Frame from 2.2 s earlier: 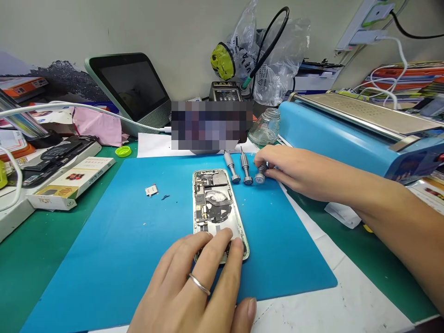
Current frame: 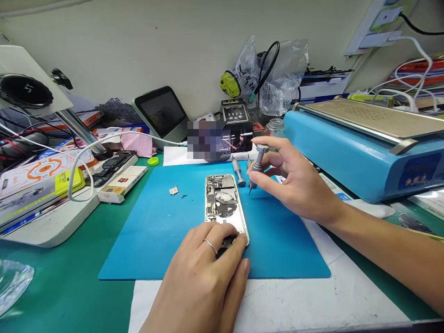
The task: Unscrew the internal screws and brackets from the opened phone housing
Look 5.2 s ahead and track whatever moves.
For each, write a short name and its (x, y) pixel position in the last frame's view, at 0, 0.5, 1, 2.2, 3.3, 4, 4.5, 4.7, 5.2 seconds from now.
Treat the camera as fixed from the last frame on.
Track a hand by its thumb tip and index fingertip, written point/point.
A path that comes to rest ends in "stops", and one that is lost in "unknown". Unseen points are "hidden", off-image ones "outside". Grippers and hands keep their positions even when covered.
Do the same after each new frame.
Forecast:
gray precision screwdriver: (257, 166) (257, 165) (262, 165) (260, 176) (262, 170) (253, 184) (245, 198) (244, 201) (243, 202)
left hand: (239, 255)/(253, 239) (239, 255)/(253, 244) (236, 227)/(243, 218) (235, 219)/(245, 230) (234, 227)/(241, 224) (231, 237)/(242, 230) (231, 238)/(242, 231) stops
right hand: (250, 171)/(248, 142) (249, 170)/(248, 137) (250, 169)/(256, 135) (247, 184)/(253, 144) (252, 174)/(261, 138) (245, 193)/(248, 152) (244, 207)/(233, 169) (243, 209)/(230, 171) (244, 211)/(228, 173)

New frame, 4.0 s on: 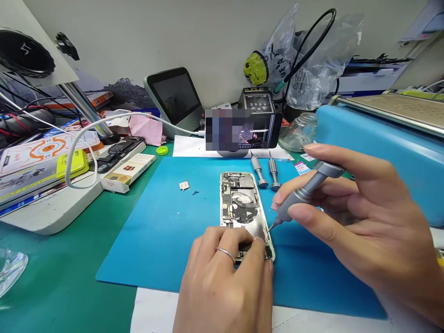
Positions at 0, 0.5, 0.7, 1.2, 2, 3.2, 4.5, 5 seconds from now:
gray precision screwdriver: (302, 194) (292, 213) (289, 215) (288, 216) (292, 225) (288, 218) (286, 221) (289, 218)
left hand: (252, 250)/(264, 243) (253, 252)/(266, 245) (252, 252)/(266, 244) (257, 253)/(268, 241) (257, 252)/(269, 248) (260, 255)/(268, 244) (254, 252)/(264, 234) unknown
right hand: (285, 203)/(302, 149) (278, 220)/(288, 171) (275, 221)/(281, 174) (277, 224)/(280, 177) (281, 237)/(289, 193) (288, 226)/(283, 182) (292, 223)/(284, 183) (287, 226)/(292, 188)

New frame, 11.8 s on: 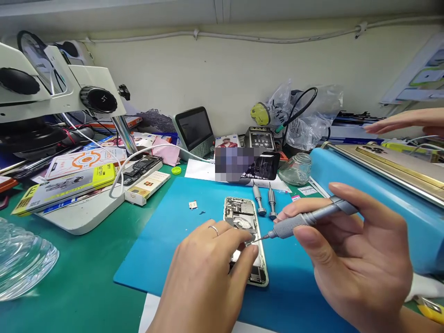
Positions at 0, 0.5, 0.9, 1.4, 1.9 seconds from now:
left hand: (243, 240)/(253, 244) (241, 241)/(253, 254) (239, 242)/(254, 253) (241, 242)/(256, 255) (241, 242)/(256, 256)
right hand: (290, 244)/(319, 183) (297, 222)/(339, 187) (296, 222)/(339, 187) (294, 223)/(340, 188) (292, 222)/(340, 188)

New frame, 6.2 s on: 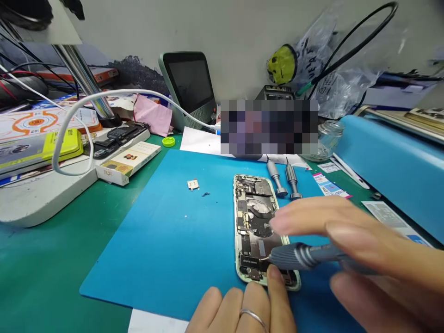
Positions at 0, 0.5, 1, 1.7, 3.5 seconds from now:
gray precision screwdriver: (311, 255) (314, 263) (362, 229) (339, 155) hidden

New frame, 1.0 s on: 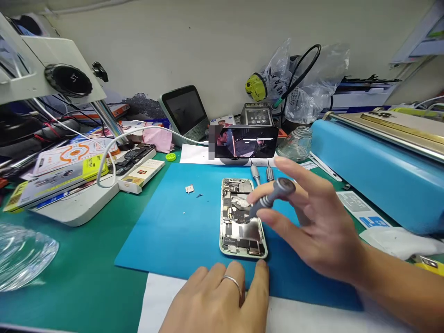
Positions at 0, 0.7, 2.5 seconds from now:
gray precision screwdriver: (268, 200) (286, 158) hidden
left hand: (273, 319)/(266, 261) (218, 262)/(210, 243) (230, 222)/(225, 203)
right hand: (259, 211)/(273, 157) (273, 159)/(276, 133) unknown

